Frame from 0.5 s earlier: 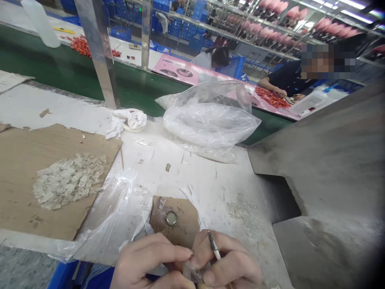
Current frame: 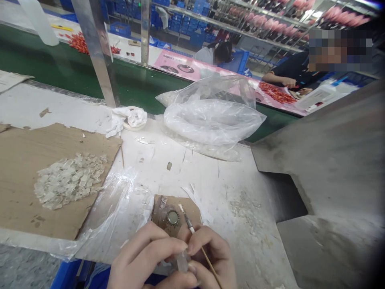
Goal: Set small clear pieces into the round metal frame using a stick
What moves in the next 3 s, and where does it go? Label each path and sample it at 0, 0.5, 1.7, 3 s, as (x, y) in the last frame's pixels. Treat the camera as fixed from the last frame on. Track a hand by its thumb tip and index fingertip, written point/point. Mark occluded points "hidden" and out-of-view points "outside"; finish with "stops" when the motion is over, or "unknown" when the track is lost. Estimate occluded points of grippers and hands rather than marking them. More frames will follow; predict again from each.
thin wooden-handled brush: (204, 253) (202, 249) (222, 254) hidden
small clear plastic piece: (182, 262) (165, 247) hidden hidden
right hand: (186, 264)/(189, 256) (198, 251)/(187, 244) (188, 226)/(182, 230) unknown

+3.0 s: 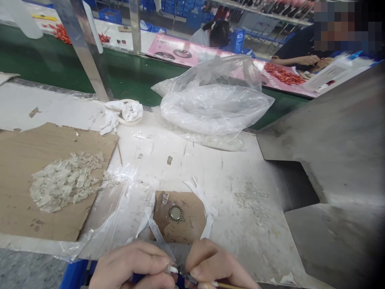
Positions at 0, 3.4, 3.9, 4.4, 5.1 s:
thin wooden-handled brush: hidden (321, 267) (261, 234) (293, 254) (243, 268)
tiny clear plastic insert: hidden hidden hidden (237, 214) (209, 280)

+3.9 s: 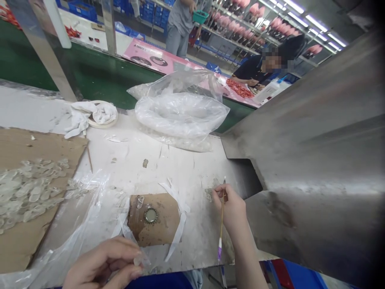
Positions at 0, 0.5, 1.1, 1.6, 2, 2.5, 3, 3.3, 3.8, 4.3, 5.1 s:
thin wooden-handled brush: (222, 221) (238, 231) (202, 252) (191, 252) (192, 253) (193, 256) (193, 257) (192, 256) (191, 255) (187, 258) (190, 241)
small clear plastic piece: hidden hidden (172, 271) (168, 264) (165, 266) (166, 282) (164, 282) (162, 278) (160, 275) (157, 279) hidden
tiny clear plastic insert: hidden (201, 205) (175, 269) (171, 262) hidden hidden hidden hidden hidden hidden hidden
right hand: (211, 189)/(215, 194) (199, 202)/(211, 210) (167, 264)/(184, 249) (164, 260)/(172, 254) unknown

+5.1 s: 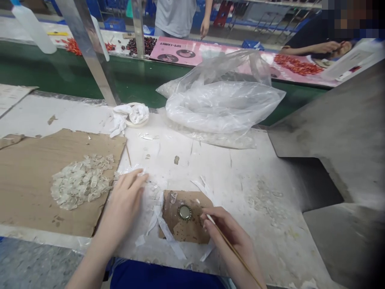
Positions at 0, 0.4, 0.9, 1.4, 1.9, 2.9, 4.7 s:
thin wooden-handled brush: (235, 251) (239, 259) (257, 258) (252, 276) (266, 277) (282, 265) (241, 279)
small clear plastic piece: hidden (146, 190) (174, 232) (185, 248) (189, 250) (182, 241) (187, 245)
left hand: (136, 184)/(145, 178) (143, 192)/(146, 188) (175, 234)/(182, 227) (192, 250)/(181, 244) (185, 249)/(193, 254) (188, 237)/(176, 236) (190, 243)/(178, 239)
right hand: (208, 216)/(202, 213) (198, 222)/(196, 226) (209, 224)/(209, 232) (210, 251)/(211, 259) (210, 250)/(212, 266) (226, 232)/(225, 243) (206, 255)/(213, 258)

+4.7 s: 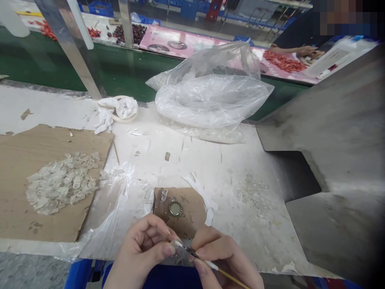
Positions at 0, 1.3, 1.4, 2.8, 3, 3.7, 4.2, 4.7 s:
thin wooden-handled brush: (229, 276) (269, 240) (285, 238) (242, 267) (241, 267) (237, 265) (231, 257) (232, 260)
small clear plastic piece: (175, 244) hidden hidden (199, 269) (201, 273) (194, 282) (190, 275) (190, 276)
tiny clear plastic insert: hidden hidden (257, 200) (202, 266) hidden hidden hidden hidden
right hand: (195, 253)/(201, 256) (255, 201)/(253, 204) (258, 204)/(262, 208) outside/(221, 282) outside/(228, 277) (201, 283)/(224, 271) (199, 281)/(220, 271) (197, 279)/(216, 266)

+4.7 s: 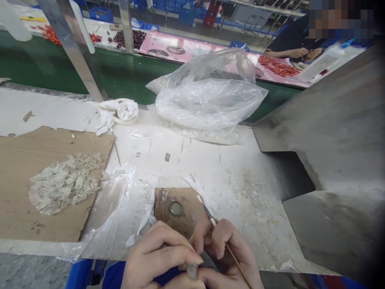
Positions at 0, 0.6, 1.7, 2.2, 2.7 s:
thin wooden-handled brush: (232, 254) (225, 238) (262, 242) (264, 251) (266, 262)
small clear plastic piece: hidden hidden (161, 221) (174, 236) (180, 248)
left hand: (201, 284)/(203, 264) (123, 191)/(144, 180) (160, 223)/(167, 216) (172, 233)/(172, 221) (177, 248)/(174, 225)
right hand: (199, 272)/(218, 261) (197, 215)/(192, 214) (203, 216)/(198, 218) unknown

